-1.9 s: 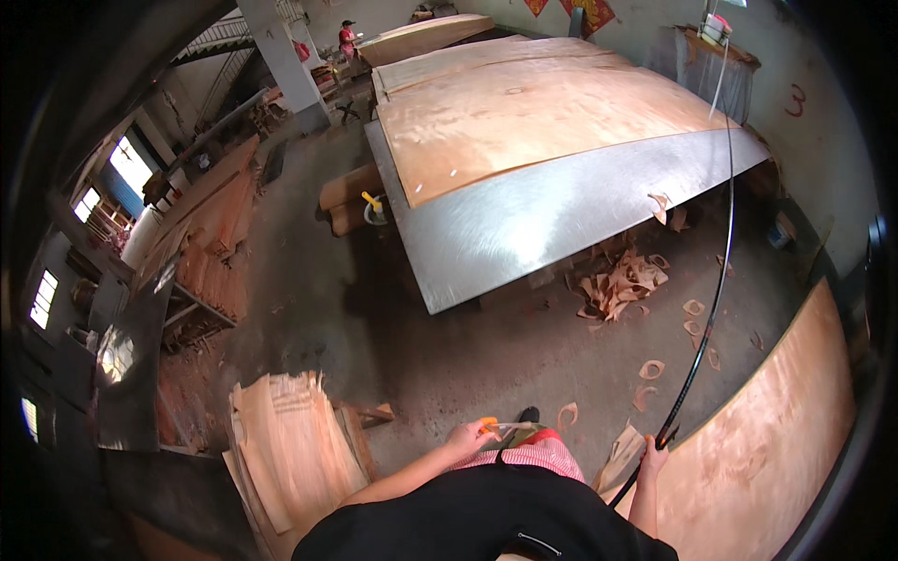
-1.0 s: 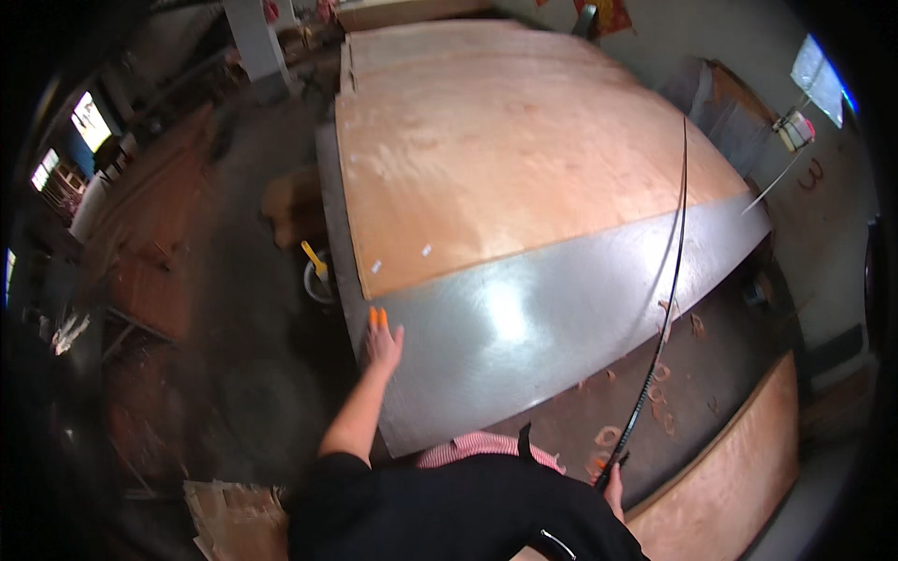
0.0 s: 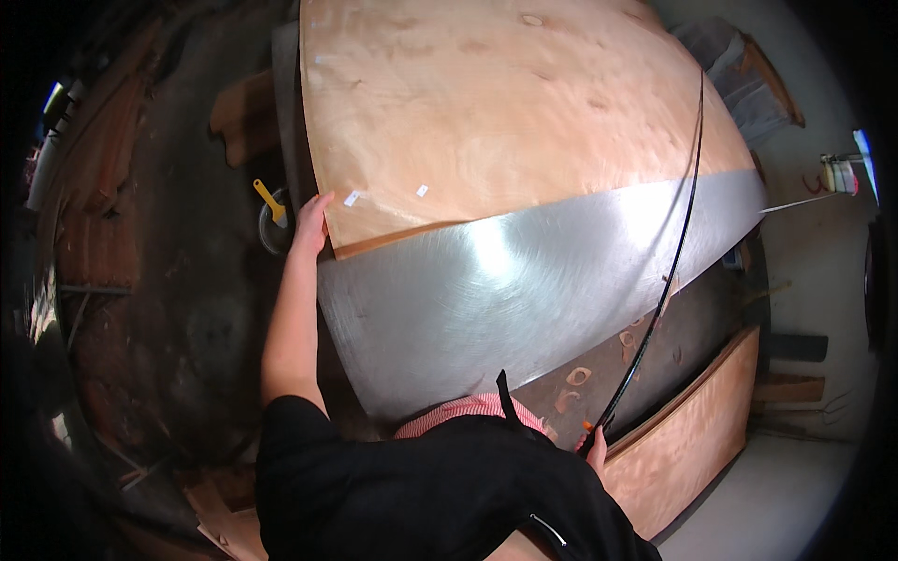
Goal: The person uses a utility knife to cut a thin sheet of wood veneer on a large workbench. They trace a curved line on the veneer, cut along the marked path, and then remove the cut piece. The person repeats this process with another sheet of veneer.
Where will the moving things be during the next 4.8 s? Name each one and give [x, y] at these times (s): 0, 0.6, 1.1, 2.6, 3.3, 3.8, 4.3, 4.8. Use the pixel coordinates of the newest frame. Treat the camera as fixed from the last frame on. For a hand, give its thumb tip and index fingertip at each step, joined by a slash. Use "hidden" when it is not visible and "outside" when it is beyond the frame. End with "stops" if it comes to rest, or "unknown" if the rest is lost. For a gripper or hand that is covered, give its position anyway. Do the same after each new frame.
long black rod: [681, 245] [686, 254] [654, 210] [513, 85] stops
large veneer sheet with knot hole: [498, 105] [525, 164] [522, 154] [502, 119] [502, 119] [502, 119] [502, 119] [670, 143]
black utility knife: [606, 424] [639, 396] [592, 324] [572, 384] [633, 395] [680, 383] [700, 272] [696, 216]
left hand: [330, 191]/[336, 191] [436, 374]/[436, 380] [503, 350]/[505, 346] [515, 389]/[514, 376] [620, 337]/[625, 311] [674, 343]/[674, 331] [659, 257]/[656, 266] [641, 240]/[645, 253]
right hand: [602, 426]/[589, 428] [637, 392]/[620, 388] [584, 322]/[572, 315] [566, 392]/[561, 386] [628, 396]/[625, 394] [677, 380]/[674, 377] [701, 284]/[703, 278] [698, 229]/[699, 224]

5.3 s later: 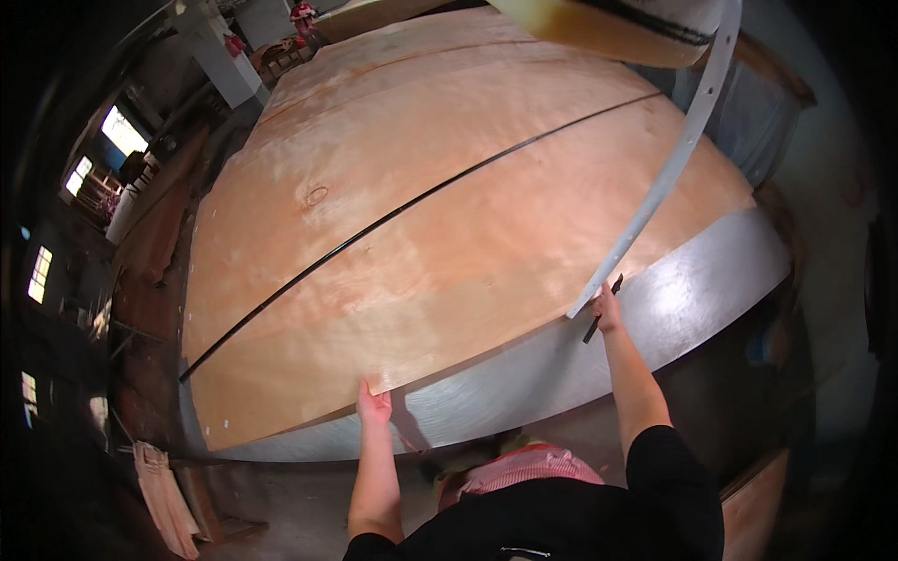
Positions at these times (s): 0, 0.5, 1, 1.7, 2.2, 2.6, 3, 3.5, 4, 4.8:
long black rod: [407, 205] [407, 205] [407, 205] [407, 205] [407, 205] [407, 205] [407, 205] [425, 372] [335, 217] [335, 217]
large veneer sheet with knot hole: [435, 238] [449, 265] [488, 346] [451, 347] [395, 302] [387, 306] [367, 318] [323, 310] stops
black utility knife: [605, 306] [601, 357] [609, 484] [544, 451] [466, 429] [456, 373] [502, 437] [485, 462] [501, 476] hidden
left hand: [359, 379]/[369, 373] [352, 423]/[359, 416] [381, 514]/[394, 511] [389, 476]/[397, 475] [325, 435]/[334, 434] [294, 416]/[271, 398] [308, 470]/[296, 456] [277, 412]/[291, 417] [340, 375]/[350, 384] [337, 507]/[343, 499]
right hand: [604, 283]/[598, 296] [599, 335]/[599, 344] [611, 467]/[607, 471] [539, 455]/[536, 452] [467, 436]/[457, 428] [454, 383]/[463, 376] [499, 444]/[510, 441] [481, 462]/[480, 472] [493, 477]/[496, 476] [451, 515]/[459, 509]

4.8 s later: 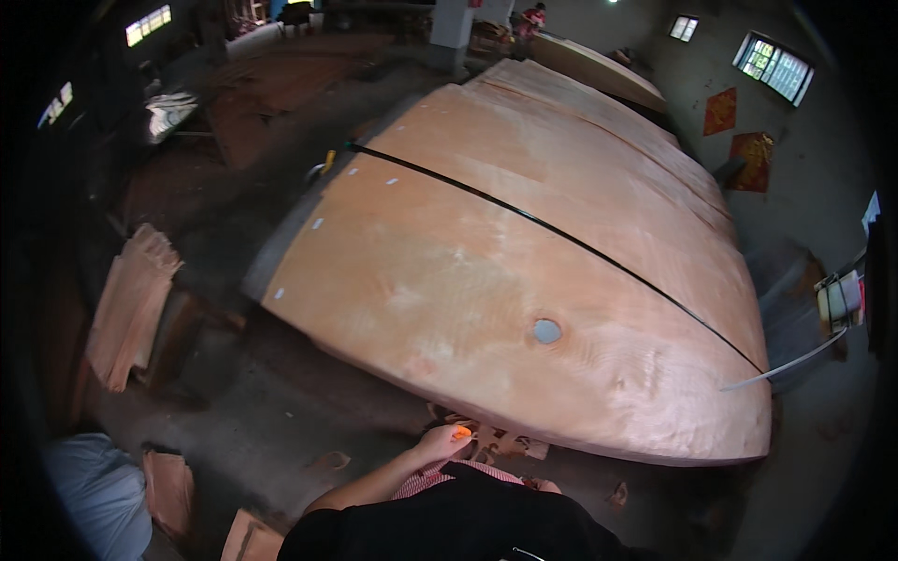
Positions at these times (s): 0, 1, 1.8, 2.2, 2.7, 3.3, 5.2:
black utility knife: hidden hidden [278, 369] [263, 328] [259, 390] [246, 397] [557, 484]
small veneer offcut: hidden hidden hidden [96, 283] [112, 267] [102, 246] [540, 313]
left hand: [471, 439]/[468, 434] [302, 479]/[304, 466] [182, 393]/[185, 393] [145, 321]/[146, 325] [119, 293]/[113, 286] [104, 255]/[106, 249] [498, 300]/[499, 285]
right hand: [525, 487]/[526, 486] [433, 482]/[426, 482] [272, 370]/[277, 370] [257, 336]/[260, 334] [252, 394]/[256, 397] [238, 404]/[243, 400] [549, 486]/[547, 481]

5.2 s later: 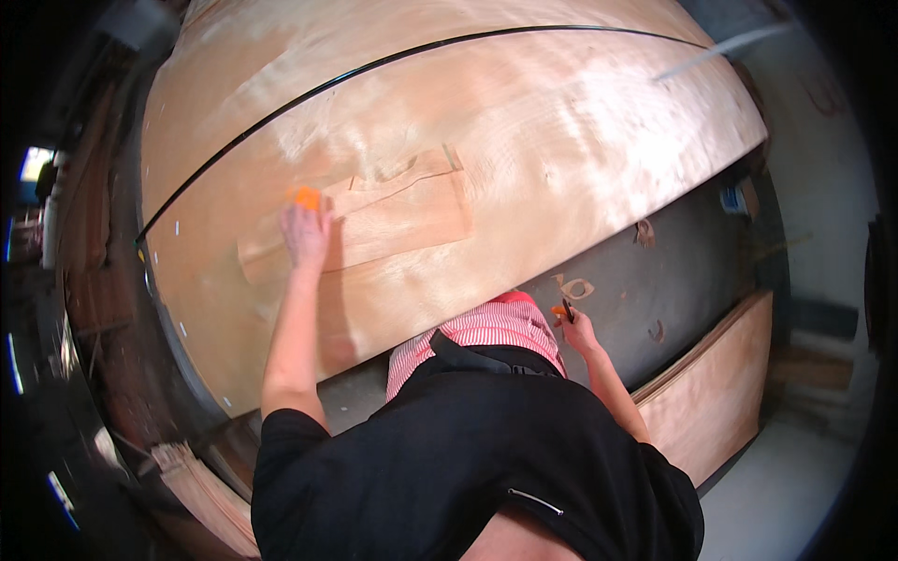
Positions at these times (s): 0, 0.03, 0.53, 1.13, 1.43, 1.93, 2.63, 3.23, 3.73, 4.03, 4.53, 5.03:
black utility knife: [568, 310] [570, 303] [540, 247] [493, 218] [499, 200] [472, 205] [400, 224] [495, 168] [393, 193] [441, 172] [487, 214] [480, 213]
small veneer offcut: [365, 217] [365, 215] [347, 195] [341, 210] [340, 207] [337, 199] [328, 204] [327, 193] [317, 199] [324, 200] [349, 199] [337, 197]
left hand: [335, 220]/[322, 206] [349, 227]/[334, 209] [416, 262]/[379, 235] unknown
right hand: [562, 319]/[556, 313] [564, 311]/[558, 305] [533, 256]/[524, 253] [474, 226]/[484, 232] [482, 210]/[493, 216] [475, 216]/[474, 214] [425, 245]/[409, 221] [512, 154]/[491, 167] [412, 178]/[386, 193] [461, 167]/[449, 168] [504, 234]/[503, 228] [497, 235]/[496, 230]

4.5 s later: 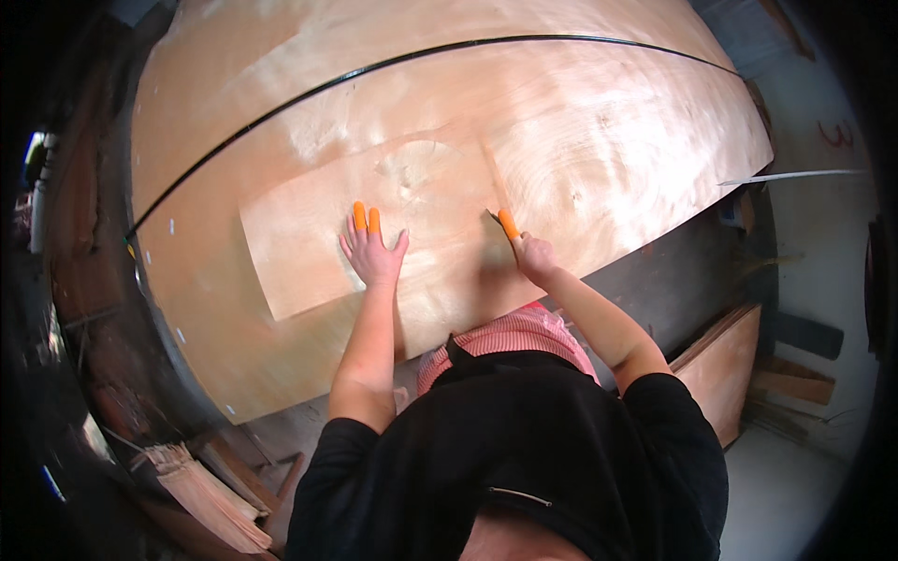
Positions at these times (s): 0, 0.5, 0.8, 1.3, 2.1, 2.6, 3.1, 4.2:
black utility knife: [504, 227] [499, 227] [501, 227] [500, 228] [500, 227] [502, 229] [503, 227] [500, 159]
right hand: [520, 249]/[519, 242] [516, 251]/[513, 245] [514, 249]/[516, 243] [512, 251]/[513, 243] [517, 252]/[515, 246] [514, 247]/[514, 239] [516, 248]/[517, 245] [494, 181]/[501, 172]

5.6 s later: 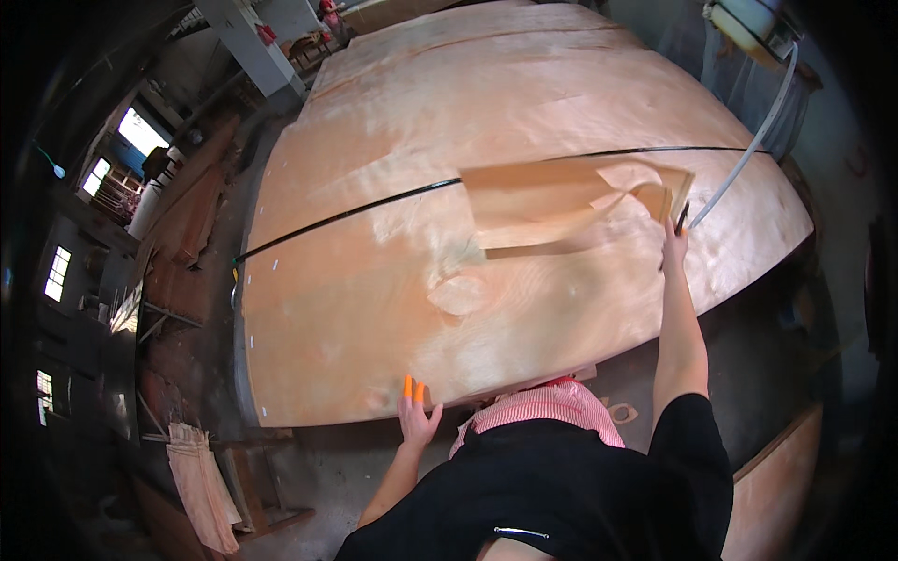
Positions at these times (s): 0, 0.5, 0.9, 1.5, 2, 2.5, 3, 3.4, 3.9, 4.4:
black utility knife: [682, 219] [758, 200] [767, 199] [648, 226] [512, 296] [512, 329] [544, 311] [524, 306] [548, 310] [460, 285]
small veneer offcut: [575, 201] [589, 232] stops
long white tape strip: [751, 147] [751, 147] [773, 114] [676, 112] stops
short white tape piece: hidden hidden hidden hidden [510, 319] [492, 332] [515, 312] [504, 305] [540, 316] [452, 298]
left hand: [441, 405]/[422, 385] [494, 393]/[477, 373] [512, 375]/[497, 355] [483, 379]/[470, 363] [506, 313]/[505, 303] [474, 322]/[474, 313] [502, 330]/[492, 300] [502, 330]/[492, 299] [506, 331]/[503, 303] [458, 330]/[449, 312]
right hand: [670, 222]/[671, 224] [753, 190]/[745, 182] [757, 179]/[747, 164] [639, 211]/[637, 214] [510, 315]/[498, 290] [507, 341]/[510, 345] [526, 322]/[523, 329] [511, 316]/[512, 323] [550, 319]/[552, 326] [455, 298]/[460, 305]

